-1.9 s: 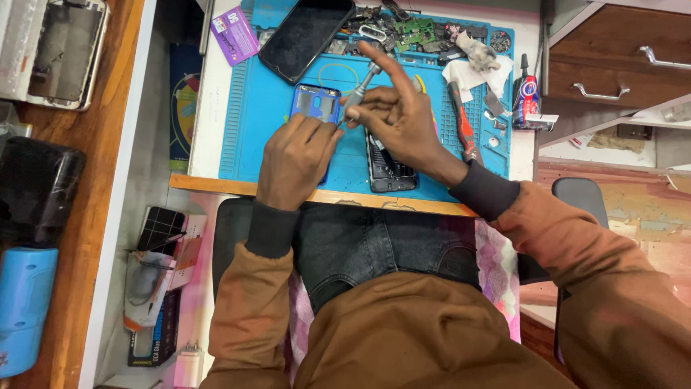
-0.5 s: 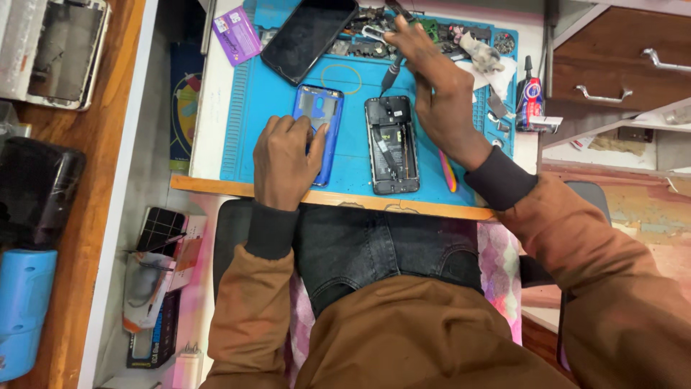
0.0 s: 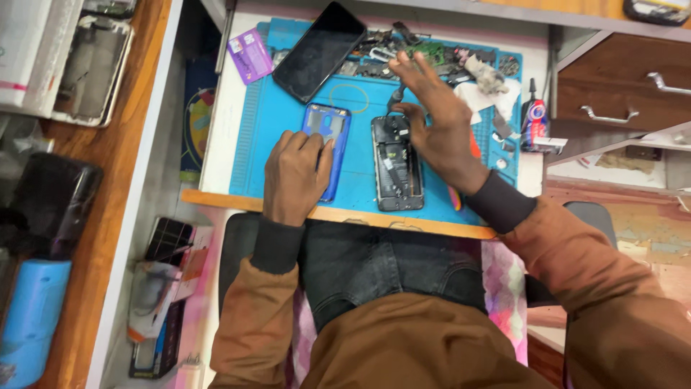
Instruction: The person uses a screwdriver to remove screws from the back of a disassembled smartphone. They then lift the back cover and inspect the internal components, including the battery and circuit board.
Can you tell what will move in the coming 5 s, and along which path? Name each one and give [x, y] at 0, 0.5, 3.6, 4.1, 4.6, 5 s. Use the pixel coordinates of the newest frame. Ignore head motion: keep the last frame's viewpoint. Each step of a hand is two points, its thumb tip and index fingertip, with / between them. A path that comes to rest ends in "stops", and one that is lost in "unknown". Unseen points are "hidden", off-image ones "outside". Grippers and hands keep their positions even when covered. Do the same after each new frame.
small grey precision screwdriver: [397, 95] hidden [627, 179] [611, 196] [594, 214] [555, 212]
left hand: [331, 143]/[320, 149] [387, 131]/[378, 114] [321, 151]/[310, 152] [324, 150]/[313, 150] stops
right hand: [412, 106]/[394, 65] [401, 116]/[384, 74] outside unknown

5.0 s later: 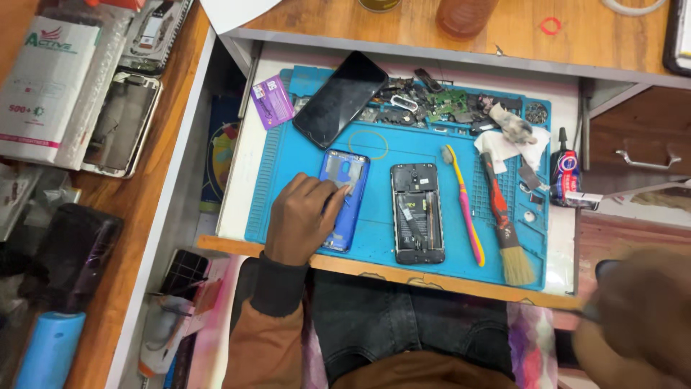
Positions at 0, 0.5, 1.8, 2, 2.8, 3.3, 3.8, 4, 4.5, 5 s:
small grey precision screwdriver: [599, 316] [444, 205] [405, 235] [406, 234] [411, 232] [406, 236] hidden hidden hidden hidden
left hand: [346, 190]/[334, 192] [394, 234]/[398, 214] [383, 230]/[386, 217] [385, 244]/[384, 233] [388, 242]/[391, 234] [390, 245]/[390, 230] [388, 244]/[390, 228] [390, 247]/[389, 227] [391, 250]/[394, 234] [394, 251]/[396, 235]
right hand: [690, 377]/outside [432, 221]/[445, 166] [394, 249]/[396, 224] [400, 255]/[394, 237] [407, 244]/[405, 217] [408, 243]/[401, 225] [417, 244]/[399, 229] [426, 242]/[397, 225] [421, 243]/[403, 227] [421, 244]/[405, 230]

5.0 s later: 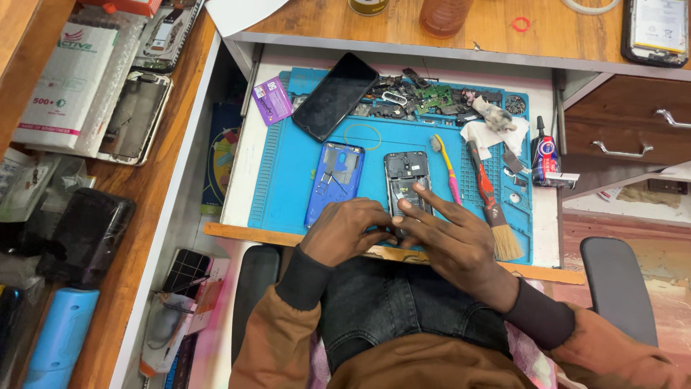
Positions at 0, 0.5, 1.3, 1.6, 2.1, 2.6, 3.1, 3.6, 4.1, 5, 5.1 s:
small grey precision screwdriver: hidden hidden [417, 204] [413, 203] [413, 204] [413, 204] [413, 205] [414, 202] [413, 202] [440, 203] [438, 205]
left hand: [390, 240]/[392, 225] [392, 240]/[392, 229] [389, 226]/[389, 220] [380, 209]/[378, 201] [388, 235]/[385, 221] [389, 235]/[385, 225] [389, 235]/[385, 225] [389, 236]/[384, 226] [390, 238]/[386, 226] [339, 178]/[329, 182] [338, 180]/[330, 180]
right hand: [415, 231]/[400, 215] [426, 224]/[405, 208] [421, 211]/[437, 165] [413, 215]/[421, 167] [413, 214]/[418, 165] [413, 213]/[417, 166] [413, 216]/[415, 172] [416, 212]/[419, 169] [415, 202]/[419, 162] [443, 211]/[446, 166] [442, 212]/[443, 169]

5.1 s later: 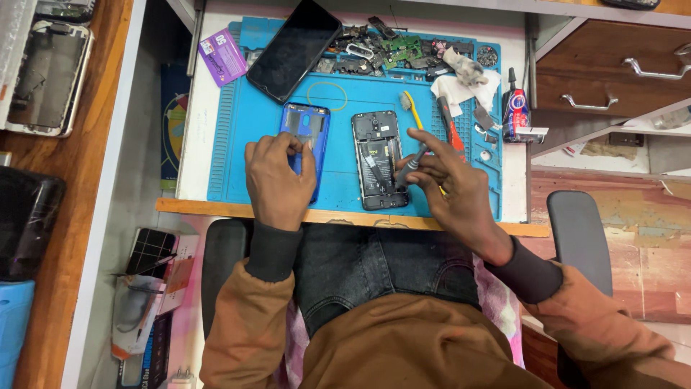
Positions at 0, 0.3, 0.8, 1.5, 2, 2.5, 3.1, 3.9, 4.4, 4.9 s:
small grey precision screwdriver: [410, 168] [410, 174] [399, 187] [404, 180] [405, 177] [407, 180] [401, 179] [421, 171] [417, 183] [416, 184]
left hand: [306, 147]/[297, 147] [306, 148]/[298, 151] [311, 150]/[300, 152] [346, 157]/[335, 154] [383, 200]/[377, 186] [380, 202]/[381, 195] [383, 203]/[380, 189] [318, 148]/[314, 144] [301, 156]/[292, 157] [309, 152]/[292, 150]
right hand: [414, 175]/[414, 129] [416, 185]/[391, 165] [393, 202]/[395, 161] [424, 177]/[403, 160] [426, 178]/[407, 161] [418, 182]/[411, 156] [407, 188]/[405, 154] [428, 176]/[427, 134] [407, 190]/[412, 167] [418, 185]/[415, 168]

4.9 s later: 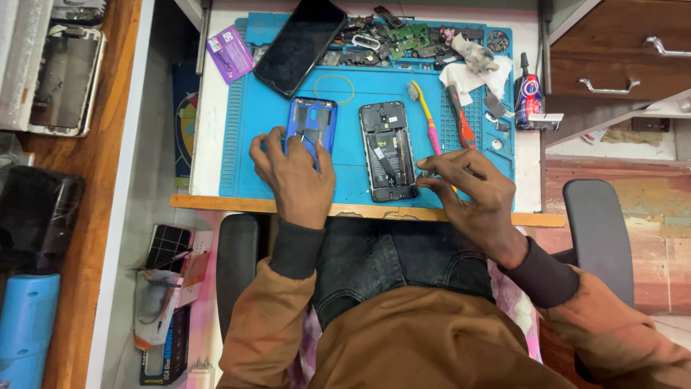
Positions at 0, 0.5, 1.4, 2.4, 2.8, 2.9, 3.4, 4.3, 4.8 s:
small grey precision screwdriver: [425, 175] [428, 173] [431, 176] [432, 174] [432, 173] [432, 173] [435, 168] [436, 159] [436, 159]
left hand: [318, 147]/[300, 145] [337, 140]/[328, 135] [347, 147]/[339, 142] [351, 147]/[342, 142] [366, 159]/[361, 150] [388, 175]/[384, 161] [413, 190]/[408, 180] [410, 197]/[402, 177] [411, 196]/[403, 178]
right hand: [427, 177]/[424, 159] [440, 175]/[427, 150] [452, 173]/[432, 149] [453, 169]/[437, 147] [446, 170]/[434, 143] [438, 173]/[434, 146] [430, 173]/[445, 134] [432, 164]/[448, 116] [435, 162]/[452, 113]

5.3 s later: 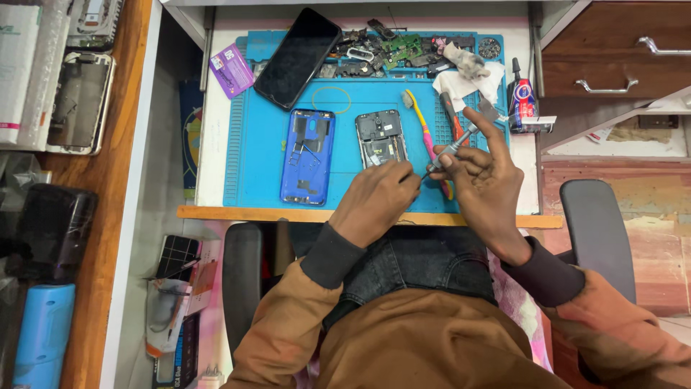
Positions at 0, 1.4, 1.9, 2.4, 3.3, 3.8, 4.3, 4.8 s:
small grey precision screwdriver: [445, 156] [436, 165] [425, 180] [430, 179] [430, 178] [427, 182] stops
left hand: [418, 193]/[410, 189] [310, 151]/[306, 145] [317, 155]/[305, 156] [320, 152]/[308, 150] [408, 207]/[405, 185] [408, 202]/[408, 189] stops
right hand: [444, 157]/[467, 111] [429, 175]/[441, 129] [424, 187]/[422, 155] [415, 191]/[427, 160] [435, 178]/[430, 154] [427, 185]/[429, 165] [428, 191]/[427, 178] [455, 180]/[432, 162]

